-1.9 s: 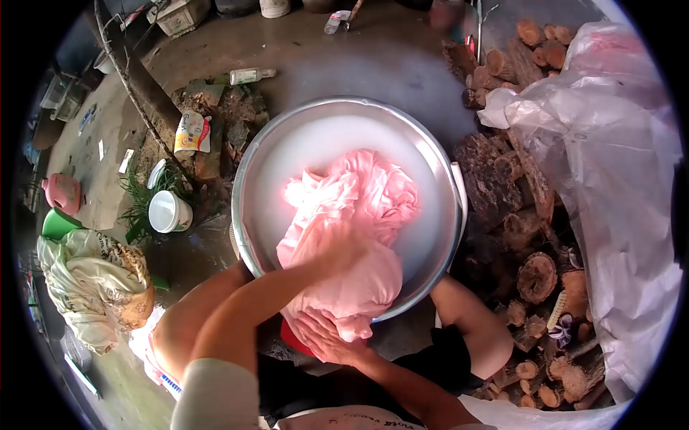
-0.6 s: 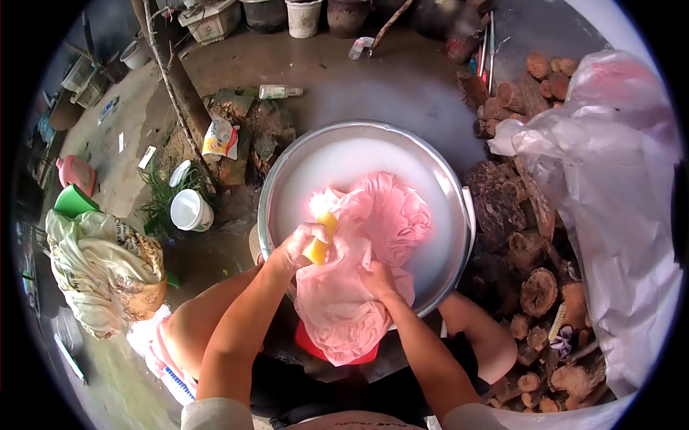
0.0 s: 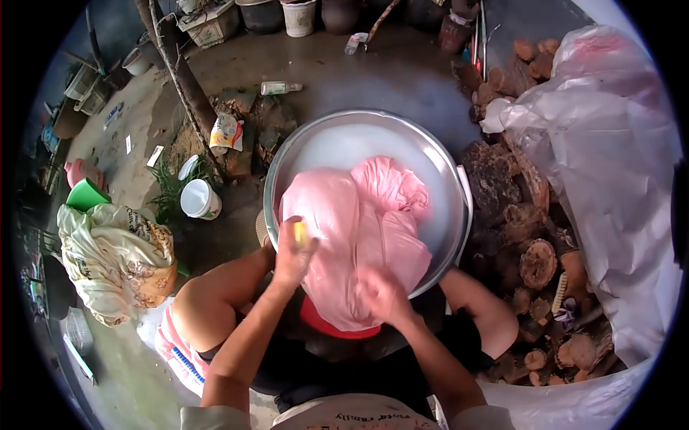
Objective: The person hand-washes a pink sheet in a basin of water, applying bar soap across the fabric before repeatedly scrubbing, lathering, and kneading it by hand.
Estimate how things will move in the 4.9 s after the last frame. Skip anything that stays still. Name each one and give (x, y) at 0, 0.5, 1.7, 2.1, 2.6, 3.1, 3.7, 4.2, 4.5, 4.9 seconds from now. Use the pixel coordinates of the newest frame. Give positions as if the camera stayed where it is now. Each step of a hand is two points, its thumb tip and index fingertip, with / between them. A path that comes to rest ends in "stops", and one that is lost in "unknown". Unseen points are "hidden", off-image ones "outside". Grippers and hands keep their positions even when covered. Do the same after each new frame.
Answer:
pink sheet: (353, 239) (353, 233) (348, 230) (342, 235) (355, 238) (359, 227) (365, 238) (371, 241) (366, 237) (368, 243)
yellow soap bar: (299, 233) hidden hidden (307, 242) hidden hidden hidden hidden (336, 260) hidden
left hand: (315, 242)/(302, 222) (332, 208)/(327, 201) (352, 279)/(354, 273) (299, 213)/(308, 216) (380, 272)/(382, 264) (384, 238)/(384, 231) (364, 218)/(364, 206) (363, 217)/(361, 207) (335, 236)/(341, 237) (301, 260)/(314, 253)
right hand: (361, 289)/(359, 274) (362, 272)/(374, 251) (348, 217)/(365, 204) (344, 188)/(332, 183) (390, 283)/(386, 281) (393, 276)/(380, 284) (393, 272)/(383, 282) (403, 260)/(408, 262) (380, 250)/(384, 249) (315, 278)/(311, 271)

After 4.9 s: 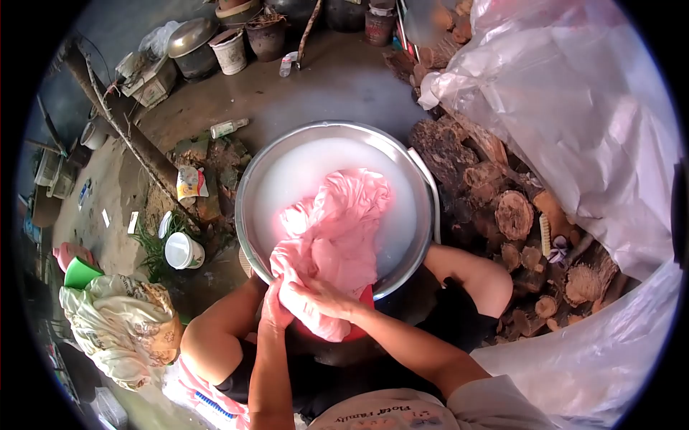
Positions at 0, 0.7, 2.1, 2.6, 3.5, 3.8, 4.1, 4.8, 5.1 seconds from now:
pink sheet: (334, 245) (327, 239) (324, 257) (295, 250) (326, 239) (321, 243) (336, 236) (347, 235) (342, 226)
yellow soap bar: hidden hidden hidden hidden (317, 292) (279, 291) (348, 273) (353, 252) (354, 244)
left hand: (279, 277)/(291, 268) (309, 274)/(306, 256) (289, 300)/(303, 288) (283, 295)/(287, 265) (340, 303)/(317, 278) (266, 280)/(267, 267) (349, 292)/(355, 279) (341, 223)/(343, 211) (356, 247)/(354, 231)
right hand: (293, 289)/(289, 285) (337, 207)/(349, 204) (352, 196)/(372, 187) (335, 51)/(336, 57) (308, 263)/(318, 253) (327, 263)/(322, 255) (344, 304)/(344, 293) (341, 287)/(355, 272) (359, 245)/(364, 235)

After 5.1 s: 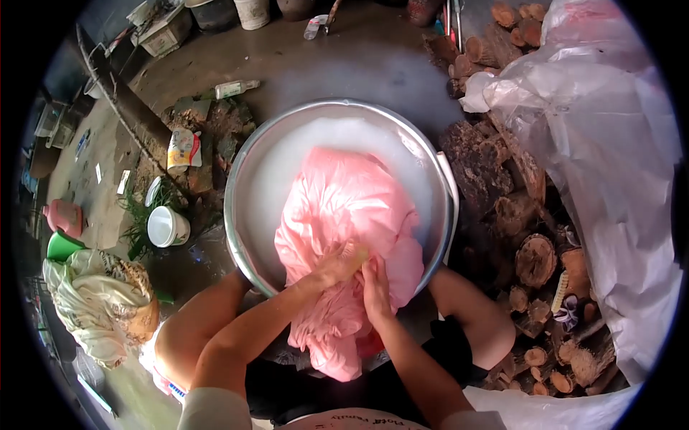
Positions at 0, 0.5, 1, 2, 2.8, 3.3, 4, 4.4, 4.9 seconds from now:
pink sheet: (347, 236) (340, 240) (345, 237) (344, 238) (349, 233) (342, 230) (332, 249) (333, 241) (342, 243)
yellow soap bar: (356, 258) (358, 258) (362, 212) (341, 203) (352, 263) (352, 258) (359, 242) (316, 202) (356, 249)
left hand: (358, 262)/(359, 242) (347, 292)/(340, 263) (340, 280)/(339, 258) (333, 276)/(331, 260) (332, 275)/(332, 261) (337, 247)/(323, 232) (369, 292)/(365, 286) (341, 267)/(337, 269) (343, 268)/(338, 271)
right hand: (363, 265)/(370, 252) (353, 265)/(363, 245) (358, 217)/(363, 210) (333, 213)/(335, 198) (351, 276)/(345, 258) (348, 264)/(346, 241) (355, 252)/(355, 229) (312, 209)/(312, 190) (356, 232)/(352, 220)

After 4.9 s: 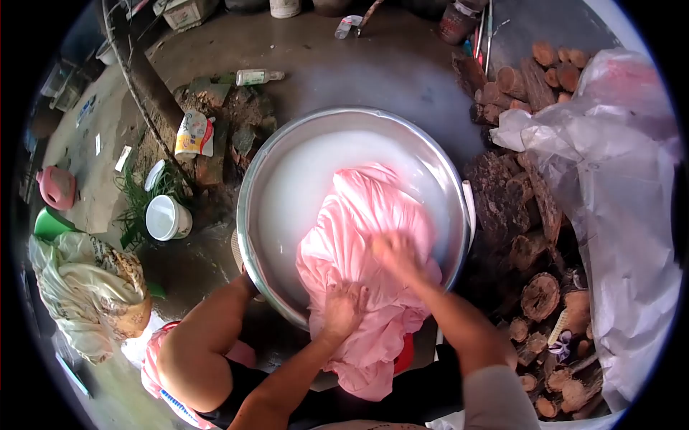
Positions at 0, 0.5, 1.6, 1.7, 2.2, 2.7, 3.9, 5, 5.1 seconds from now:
pink sheet: (364, 263) (379, 259) (386, 306) (403, 316) (362, 287) (367, 277) (369, 281) (359, 263) (355, 268)
yellow soap bar: (377, 271) (410, 319) (442, 343) (457, 337) (405, 318) (360, 299) (348, 283) hidden hidden
left hand: (366, 291)/(360, 292) (412, 287)/(405, 254) (391, 265)/(390, 256) (402, 305)/(408, 296) (379, 335)/(375, 334) (378, 335)/(374, 331) (354, 293)/(353, 266) (370, 278)/(369, 267) (360, 306)/(370, 294)
right hand: (378, 252)/(374, 239) (410, 298)/(410, 291) (434, 317)/(437, 315) (466, 307)/(463, 302) (366, 273)/(364, 259) (361, 301)/(358, 286) (353, 340)/(356, 313) (362, 318)/(361, 315) (363, 317)/(361, 313)

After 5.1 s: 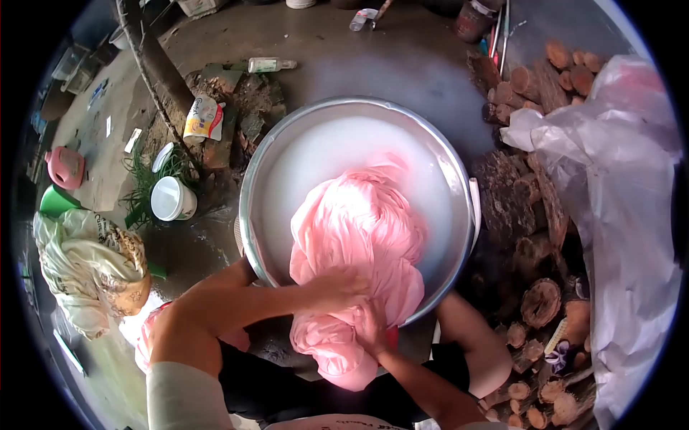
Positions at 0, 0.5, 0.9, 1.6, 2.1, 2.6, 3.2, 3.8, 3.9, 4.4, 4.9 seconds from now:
pink sheet: (353, 258) (340, 270) (344, 277) (345, 294) (351, 285) (354, 269) (353, 265) (356, 272) (360, 269) (370, 271) (356, 284)
yellow soap bar: hidden (299, 238) (296, 249) (305, 273) (283, 287) (371, 306) hidden hidden hidden hidden (296, 279)
left hand: (356, 297)/(367, 286) (281, 215)/(305, 221) (279, 223)/(309, 235) (279, 221)/(328, 238) (258, 252)/(295, 256) (375, 317)/(375, 294) (361, 308)/(368, 287) (370, 237)/(367, 225) (369, 216)/(364, 206) (347, 216)/(343, 206) (276, 252)/(298, 252)
right hand: (357, 308)/(356, 304) (340, 240)/(337, 227) (364, 213)/(368, 212) (407, 170)/(397, 163) (383, 326)/(390, 305) (369, 302)/(389, 281) (379, 292)/(389, 277) (401, 283)/(401, 274) (403, 281)/(404, 273) (453, 255)/(451, 252) (402, 218)/(404, 224)

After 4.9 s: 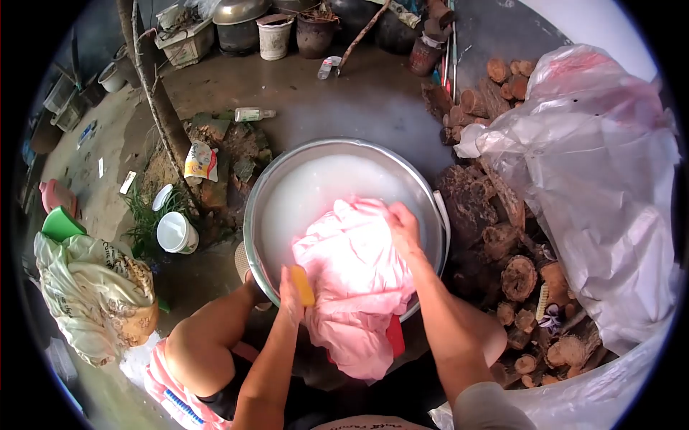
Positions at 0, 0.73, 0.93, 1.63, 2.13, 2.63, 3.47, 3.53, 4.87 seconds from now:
yellow soap bar: (301, 286) hidden hidden hidden (297, 275) (301, 267) (302, 257) (303, 258) (308, 276)
left hand: (282, 264)/(300, 264) (338, 239)/(334, 229) (359, 261)/(357, 253) (355, 268)/(355, 258) (281, 253)/(301, 257) (281, 243)/(307, 247) (291, 233)/(302, 235) (322, 249)/(321, 243) (316, 247)/(325, 261)
right hand: (381, 221)/(384, 226) (365, 313)/(370, 295) (361, 313)/(370, 298) (357, 309)/(371, 296) (364, 286)/(371, 281) (342, 229)/(347, 210) (347, 310)/(334, 293) (347, 321)/(337, 306) (387, 217)/(382, 214)

